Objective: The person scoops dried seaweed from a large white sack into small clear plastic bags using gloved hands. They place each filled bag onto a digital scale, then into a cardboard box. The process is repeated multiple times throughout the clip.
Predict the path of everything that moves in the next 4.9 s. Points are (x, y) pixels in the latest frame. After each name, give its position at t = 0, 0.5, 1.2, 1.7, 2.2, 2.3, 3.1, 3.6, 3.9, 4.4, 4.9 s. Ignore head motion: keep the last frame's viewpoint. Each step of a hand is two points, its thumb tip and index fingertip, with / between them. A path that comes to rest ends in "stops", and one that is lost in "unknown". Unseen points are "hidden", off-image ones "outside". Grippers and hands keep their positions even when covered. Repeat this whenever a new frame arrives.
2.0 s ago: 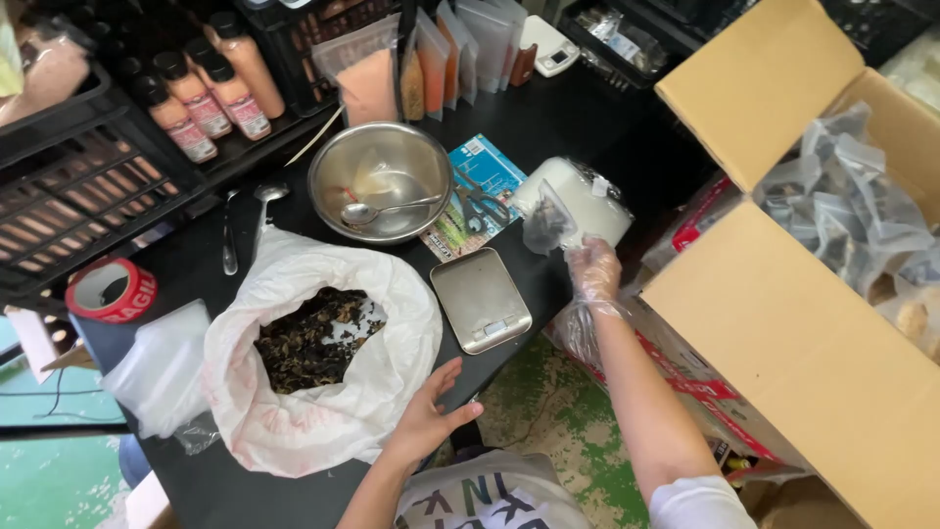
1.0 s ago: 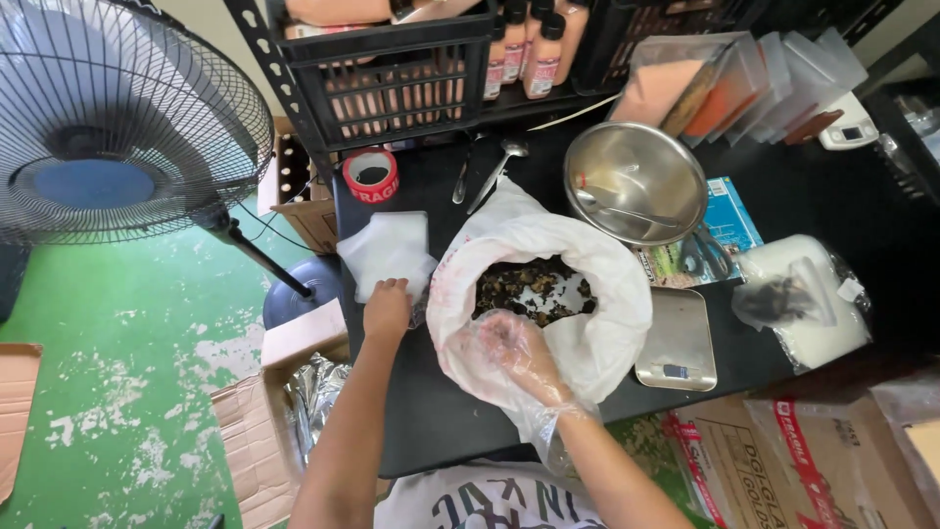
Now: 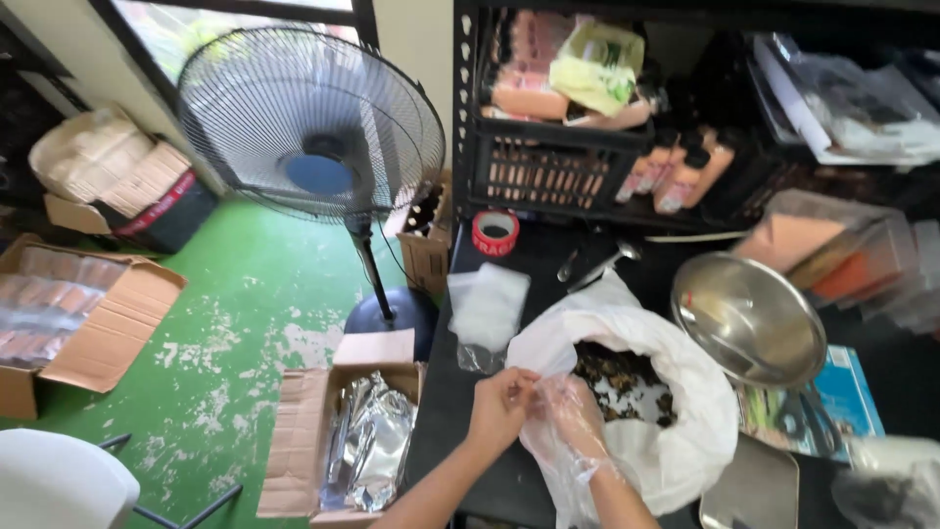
small clear zip pouch: (543, 353) (544, 353) (558, 337) (556, 320) (572, 312) (590, 314) (601, 364) (611, 372) (608, 377) (601, 366) (544, 364)
left hand: (530, 384)/(529, 398) (541, 390)/(547, 392) (563, 397)/(565, 391) (563, 365)/(562, 358) (594, 359)/(584, 351) (607, 368)/(602, 334) (558, 345)/(549, 329) (565, 351)/(557, 352) (562, 352)/(560, 355) (597, 426)/(623, 347) (575, 374)/(551, 326)
right hand: (544, 387)/(544, 404) (552, 392)/(555, 413) (579, 386)/(583, 411) (572, 375)/(602, 363) (598, 375)/(595, 371) (616, 386)/(615, 383) (654, 423)/(633, 397) (656, 436)/(641, 381) (649, 438)/(638, 400) (641, 395)/(631, 368) (618, 387)/(624, 356)

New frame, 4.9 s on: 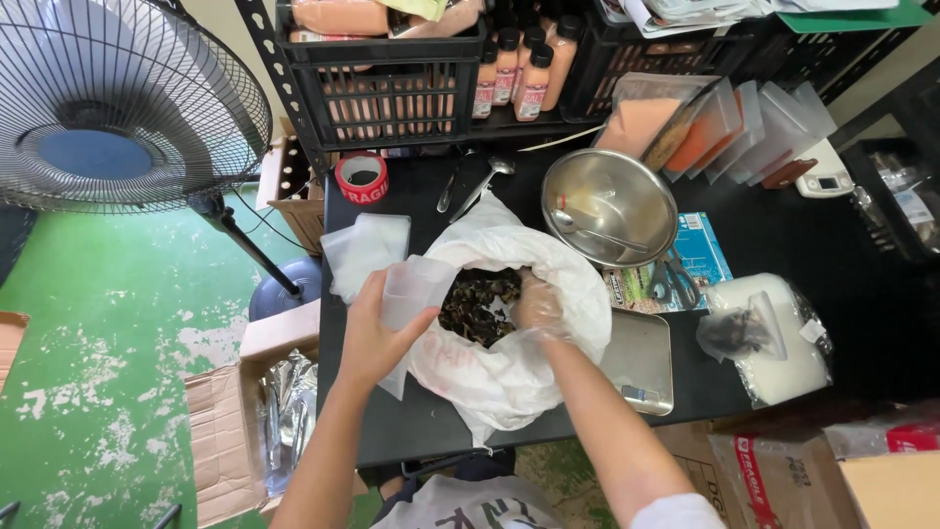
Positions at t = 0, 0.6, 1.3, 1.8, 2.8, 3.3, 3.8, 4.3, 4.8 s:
small clear zip pouch: (407, 309) (430, 312) (440, 318) (415, 314) (434, 327) (394, 331) (408, 336) (442, 331) (441, 336)
left hand: (439, 310)/(407, 268) (453, 336)/(426, 276) (473, 348)/(433, 278) (450, 335)/(398, 273) (458, 362)/(422, 283) (422, 354)/(381, 280) (439, 360)/(398, 289) (466, 366)/(426, 287) (461, 369)/(430, 295)
right hand: (514, 304)/(515, 273) (535, 280)/(536, 280) (479, 267)/(471, 258) (510, 297)/(511, 280) (468, 317)/(448, 280) (509, 320)/(510, 284) (493, 309)/(492, 274) (472, 334)/(454, 275) (446, 340)/(443, 305)

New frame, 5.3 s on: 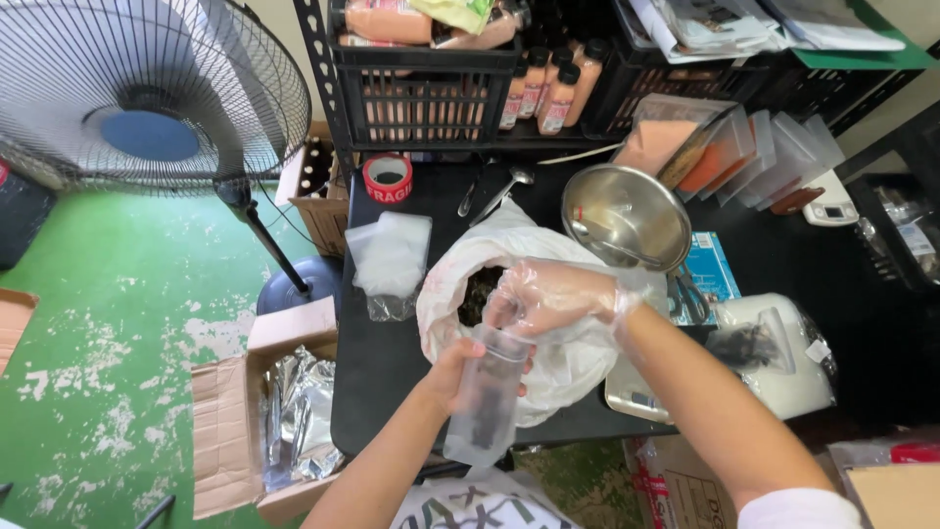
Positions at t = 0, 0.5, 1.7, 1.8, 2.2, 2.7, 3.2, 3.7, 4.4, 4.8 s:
small clear zip pouch: (486, 397) (501, 434) (522, 468) (524, 472) (527, 484) (537, 485) (532, 456) (533, 452) (533, 438) (528, 451)
left hand: (487, 343)/(525, 339) (495, 379)/(551, 378) (547, 492)/(544, 473) (551, 497)/(552, 476) (527, 454)/(549, 448) (534, 479)/(548, 443) (516, 412)/(505, 425) (526, 413)/(531, 415) (519, 401)/(519, 379) (519, 407)/(541, 407)
right hand: (512, 343)/(489, 340) (531, 398)/(518, 404) (543, 328)/(535, 325) (545, 411)/(539, 410) (567, 438)/(553, 443) (572, 476)/(568, 481) (562, 436)/(546, 428) (595, 435)/(561, 446) (562, 415)/(555, 422) (574, 450)/(543, 449)

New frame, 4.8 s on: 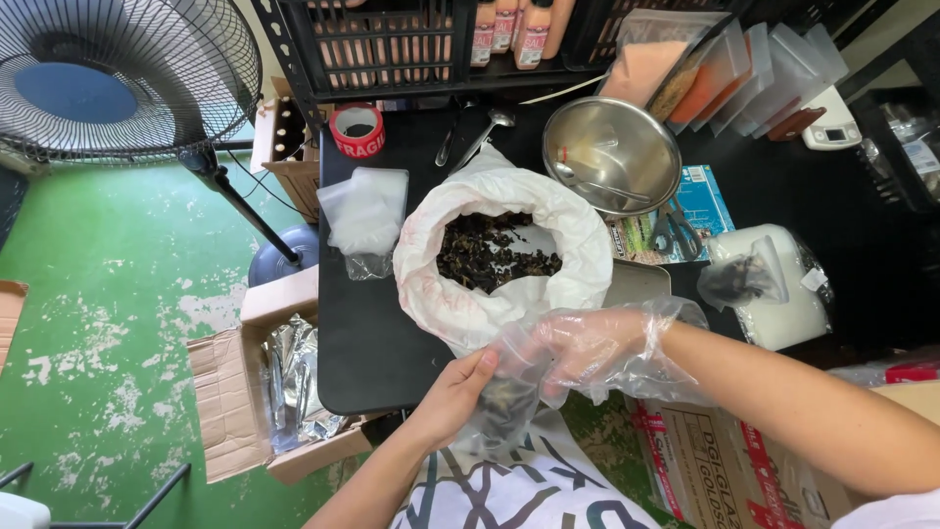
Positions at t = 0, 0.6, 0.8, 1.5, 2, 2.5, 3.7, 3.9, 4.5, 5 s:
small clear zip pouch: (507, 394) (508, 396) (503, 358) (393, 299) (450, 284) (469, 258) (504, 288) (505, 288) (504, 308) (506, 345)
left hand: (495, 351)/(521, 350) (495, 350)/(515, 364) (514, 382)/(509, 341) (420, 320)/(416, 296) (472, 322)/(450, 280) (472, 290)/(452, 251) (520, 337)/(512, 293) (520, 339)/(514, 292) (515, 349)/(517, 306) (510, 350)/(514, 323)
right hand: (552, 390)/(522, 391) (537, 367)/(515, 385) (497, 322)/(500, 336) (512, 267)/(488, 246) (534, 222)/(525, 203) (533, 211)/(523, 198) (529, 225)/(511, 222) (524, 226)/(516, 228) (524, 261)/(520, 261) (527, 294)/(507, 290)

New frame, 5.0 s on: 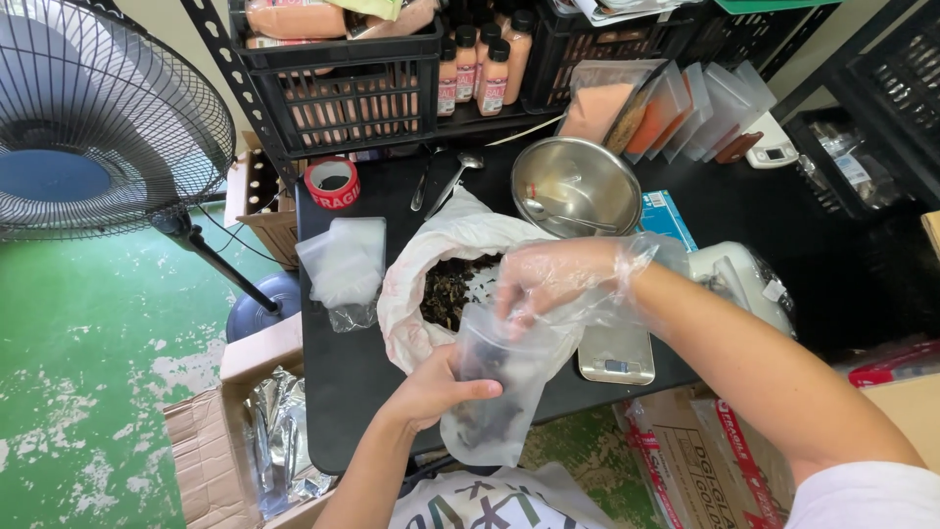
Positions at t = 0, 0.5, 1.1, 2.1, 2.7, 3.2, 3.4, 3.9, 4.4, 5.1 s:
small clear zip pouch: (495, 385) (497, 426) (410, 392) (392, 379) (398, 378) (453, 384) (463, 401) (480, 430) (480, 430) (489, 417)
left hand: (500, 390)/(501, 361) (512, 424)/(515, 408) (420, 371)/(424, 361) (396, 359)/(396, 359) (402, 360)/(404, 356) (467, 361)/(447, 361) (481, 380)/(426, 384) (497, 408)/(494, 383) (498, 409)/(495, 395) (500, 415)/(503, 394)
right hand: (510, 337)/(491, 334) (506, 365)/(518, 368) (490, 282)/(485, 287) (459, 282)/(447, 266) (461, 265)/(458, 275) (473, 293)/(456, 304) (478, 340)/(473, 350) (496, 353)/(490, 359) (489, 335)/(483, 337) (520, 353)/(513, 355)

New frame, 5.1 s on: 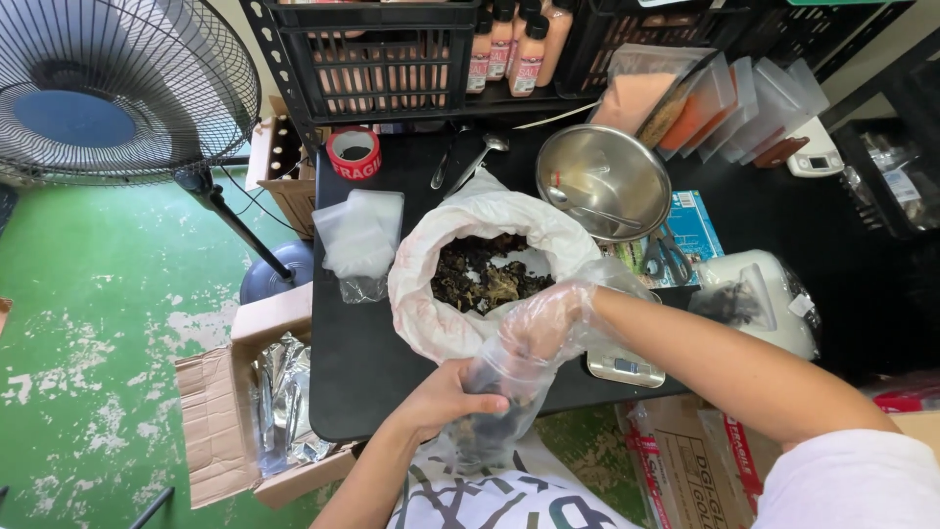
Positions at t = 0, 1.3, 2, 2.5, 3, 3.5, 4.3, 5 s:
small clear zip pouch: (496, 404) hidden (649, 314) (654, 322) (645, 326) (604, 359) (554, 330) (618, 366)
left hand: (511, 403)/(515, 383) (509, 372)/(531, 327) (474, 386)/(483, 360) (538, 333)/(543, 325) (630, 332)/(631, 300) (612, 322)/(618, 325) (561, 275)/(566, 278) (629, 312)/(634, 319)
right hand: (533, 344)/(526, 345) (607, 281)/(593, 282) (471, 303)/(472, 290) (655, 300)/(679, 284) (664, 314)/(663, 323) (623, 305)/(623, 316) (610, 314)/(608, 322) (676, 351)/(672, 359)

